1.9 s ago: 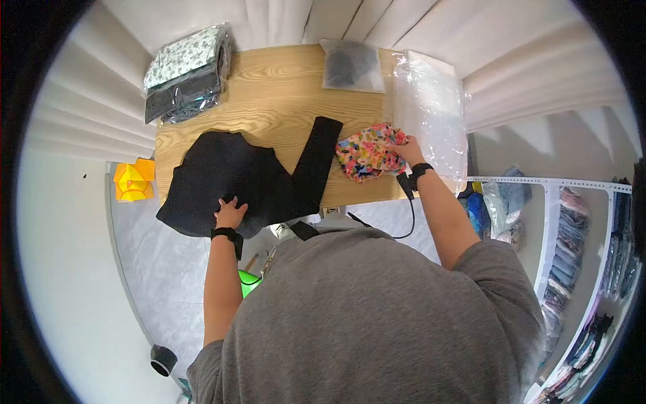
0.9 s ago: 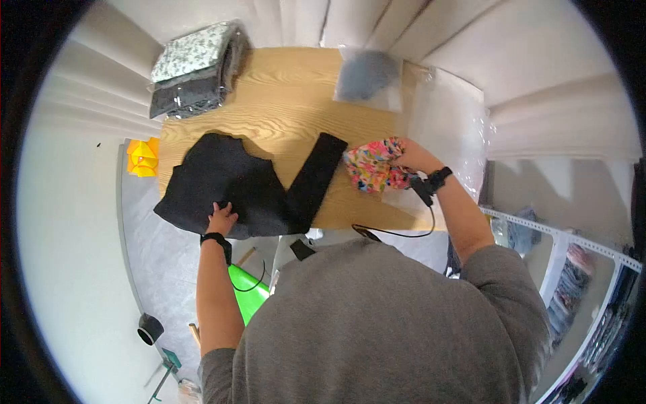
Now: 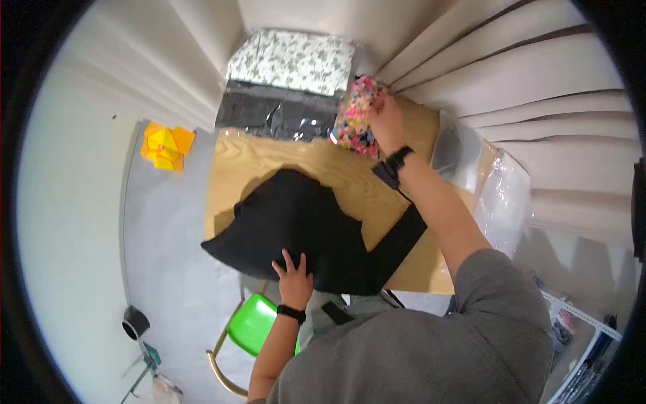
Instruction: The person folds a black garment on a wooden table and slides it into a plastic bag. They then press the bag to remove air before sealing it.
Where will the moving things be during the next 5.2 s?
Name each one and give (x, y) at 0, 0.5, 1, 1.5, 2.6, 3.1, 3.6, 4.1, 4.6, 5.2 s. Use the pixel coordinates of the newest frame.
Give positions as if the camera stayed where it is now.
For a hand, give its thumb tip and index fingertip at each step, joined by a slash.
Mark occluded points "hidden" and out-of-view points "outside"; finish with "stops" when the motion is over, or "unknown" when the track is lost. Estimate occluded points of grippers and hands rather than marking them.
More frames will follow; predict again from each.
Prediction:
black long-sleeved sweater with bear logo: (295, 232) (303, 239) (395, 259) (462, 265) (369, 236) (470, 356) (470, 331) (428, 193) (403, 182) (402, 237)
left hand: (310, 276)/(304, 256) (312, 271)/(308, 255) (345, 248)/(336, 224) (386, 267)/(369, 270) (300, 280)/(299, 272) outside (331, 355)/(333, 340) (370, 174)/(369, 153) (345, 231)/(330, 234) (313, 265)/(306, 247)
right hand: (368, 106)/(377, 101) (337, 231)/(344, 222) (457, 259)/(454, 246) (540, 285)/(539, 270) (426, 251)/(430, 245) (574, 330)/(580, 316) (579, 320)/(591, 300) (506, 194)/(507, 188) (436, 262)/(437, 260) (462, 297)/(456, 290)

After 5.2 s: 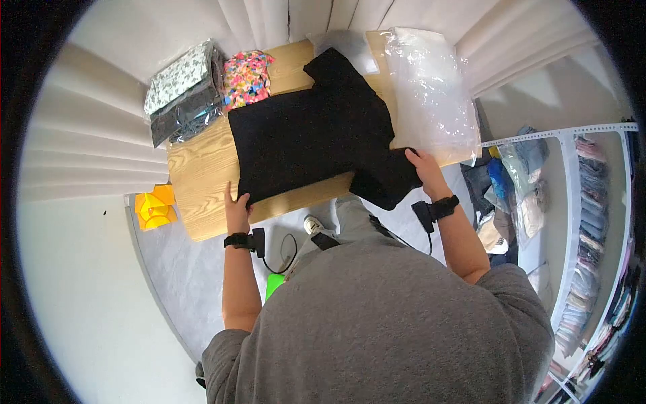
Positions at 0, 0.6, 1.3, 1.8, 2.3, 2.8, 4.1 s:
black long-sleeved sweater with bear logo: (315, 136) (311, 135) (324, 125) (320, 131) (322, 146) (323, 145) (330, 139)
left hand: (247, 194)/(239, 185) (235, 177)/(235, 173) (265, 163)/(257, 156) (251, 178)/(244, 181) (253, 203)/(247, 200) (252, 140)/(248, 132) (268, 166)/(274, 156)
right hand: (407, 151)/(401, 151) (386, 110)/(384, 114) (375, 75)/(365, 74) (391, 152)/(391, 142) (397, 166)/(400, 161) (347, 91)/(351, 87) (391, 162)/(394, 153)

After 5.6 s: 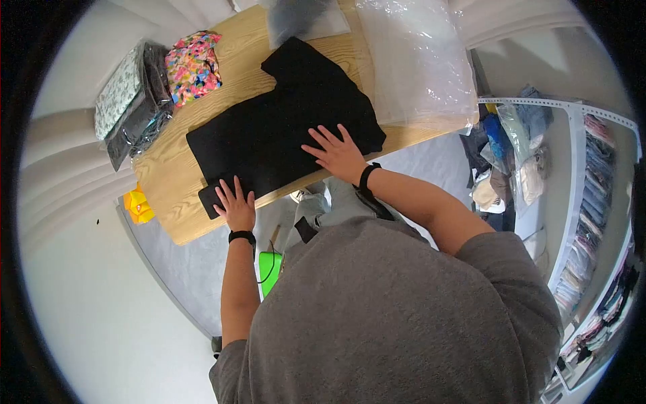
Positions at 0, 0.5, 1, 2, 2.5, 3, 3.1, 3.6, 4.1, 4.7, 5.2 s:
black long-sleeved sweater with bear logo: (288, 133) (283, 133) (281, 131) (281, 142) (284, 127) (290, 124) (287, 127) (287, 130) (283, 142) (285, 137) (302, 127)
left hand: (250, 192)/(235, 177) (250, 193)/(234, 178) (209, 132)/(203, 113) (292, 118)/(303, 100) (292, 71)/(289, 71) (206, 78)/(202, 68) (198, 110)/(194, 100) (201, 146)/(200, 133) (213, 179)/(218, 166) (253, 103)/(264, 80) (281, 84)/(286, 83)
right hand: (318, 162)/(306, 147) (347, 156)/(337, 138) (301, 57)/(311, 50) (318, 142)/(314, 143) (345, 101)/(330, 78) (337, 73)/(338, 68) (327, 69)/(331, 60) (309, 61)/(318, 58) (335, 100)/(347, 93) (332, 109)/(320, 94) (350, 100)/(348, 78)

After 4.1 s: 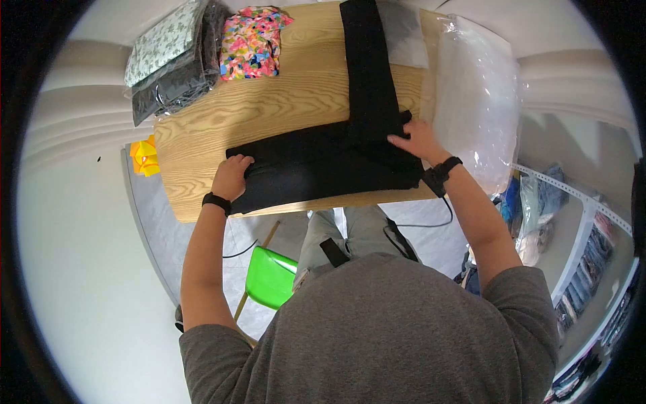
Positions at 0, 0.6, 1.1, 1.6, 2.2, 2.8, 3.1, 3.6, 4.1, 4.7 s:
black long-sleeved sweater with bear logo: (328, 162) (335, 159) (356, 156) (348, 156) (339, 161) (326, 160) (325, 162) (323, 161) (321, 164) (315, 178)
left hand: (242, 173)/(251, 161) (315, 113)/(335, 93) (353, 106)/(357, 106) (359, 199)/(368, 195) (310, 209)/(309, 199) (221, 170)/(219, 168) (233, 168)/(219, 164) (235, 166)/(222, 168) (232, 173)/(237, 176) (234, 201)/(236, 197)
right hand: (393, 137)/(405, 133) (386, 144)/(380, 125) (406, 141)/(411, 119) (412, 130)/(405, 117) (412, 135)/(403, 125) (398, 121)/(400, 120) (394, 120)/(401, 121) (349, 155)/(354, 135) (353, 155)/(360, 131) (346, 168)/(348, 144)

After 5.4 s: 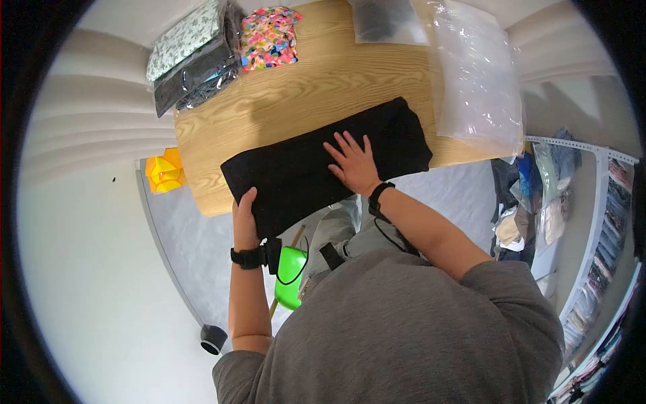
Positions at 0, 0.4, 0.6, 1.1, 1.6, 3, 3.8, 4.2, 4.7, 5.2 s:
black long-sleeved sweater with bear logo: (325, 165) (386, 140) (387, 139) (387, 138) (385, 138) (386, 144) (386, 138) (386, 138) (384, 140) (385, 91)
left hand: (258, 189)/(259, 177) (388, 129)/(372, 119) (414, 130)/(391, 113) (413, 125)/(388, 117) (410, 135)/(400, 119) (381, 169)/(389, 144) (389, 164)/(391, 132) (388, 161)/(389, 128) (362, 149)/(360, 144) (378, 152)/(371, 113)
right hand: (331, 165)/(328, 143) (366, 144)/(354, 139) (363, 162)/(351, 159) (405, 188)/(401, 182) (412, 144)/(429, 131) (421, 132)/(423, 130) (395, 139)/(396, 117) (395, 137)/(396, 115) (402, 139)/(406, 120) (393, 103)/(393, 89)

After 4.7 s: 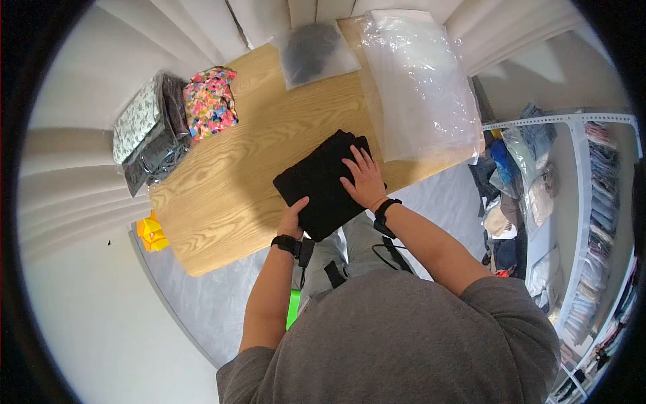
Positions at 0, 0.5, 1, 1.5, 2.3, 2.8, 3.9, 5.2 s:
black long-sleeved sweater with bear logo: (326, 184) (303, 147) (303, 168) (307, 171) (310, 171) (309, 175) (316, 170) (316, 170)
left hand: (306, 199)/(307, 192) (301, 214)/(286, 181) (314, 217)/(312, 198) (272, 148)/(256, 137) (274, 137)/(277, 137) (277, 156)/(268, 169) (307, 201)/(294, 178) (367, 185)/(372, 163)
right hand: (342, 179)/(343, 159) (319, 152)/(318, 136) (328, 165)/(325, 163) (331, 174)/(335, 160) (333, 174)/(334, 164) (335, 167)/(334, 164) (431, 151)/(433, 149) (455, 141)/(459, 133)

